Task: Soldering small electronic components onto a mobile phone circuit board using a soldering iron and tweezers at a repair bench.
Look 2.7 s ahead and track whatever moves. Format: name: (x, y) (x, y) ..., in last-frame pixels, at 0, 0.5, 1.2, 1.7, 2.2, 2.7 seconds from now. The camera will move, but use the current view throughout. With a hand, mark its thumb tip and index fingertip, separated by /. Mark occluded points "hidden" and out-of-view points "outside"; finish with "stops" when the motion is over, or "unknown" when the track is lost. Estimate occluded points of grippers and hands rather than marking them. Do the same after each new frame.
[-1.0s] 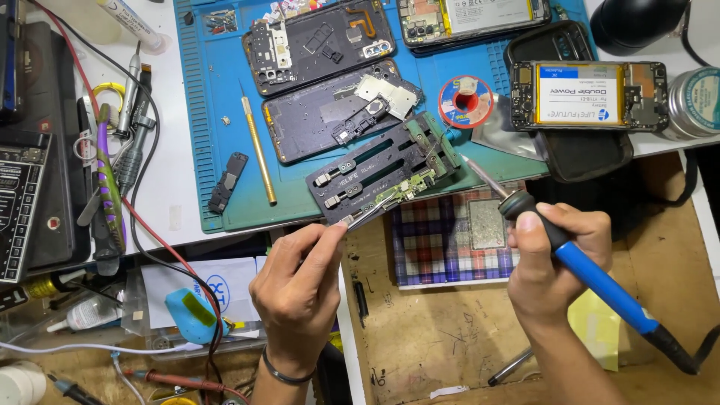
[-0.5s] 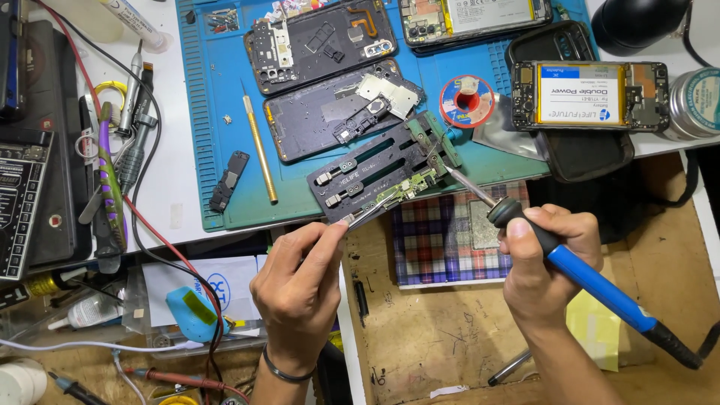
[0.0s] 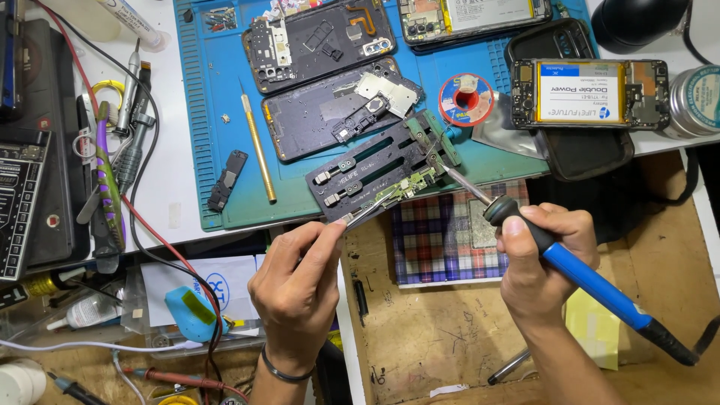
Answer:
blue-handled soldering iron: (558, 255) (554, 255) (555, 255) (534, 300) (479, 326) (477, 323)
right hand: (515, 219)/(529, 218) (512, 219)/(526, 216) (513, 219)/(527, 218) (486, 261)/(506, 257) (447, 278)/(454, 273) (444, 272)/(451, 270)

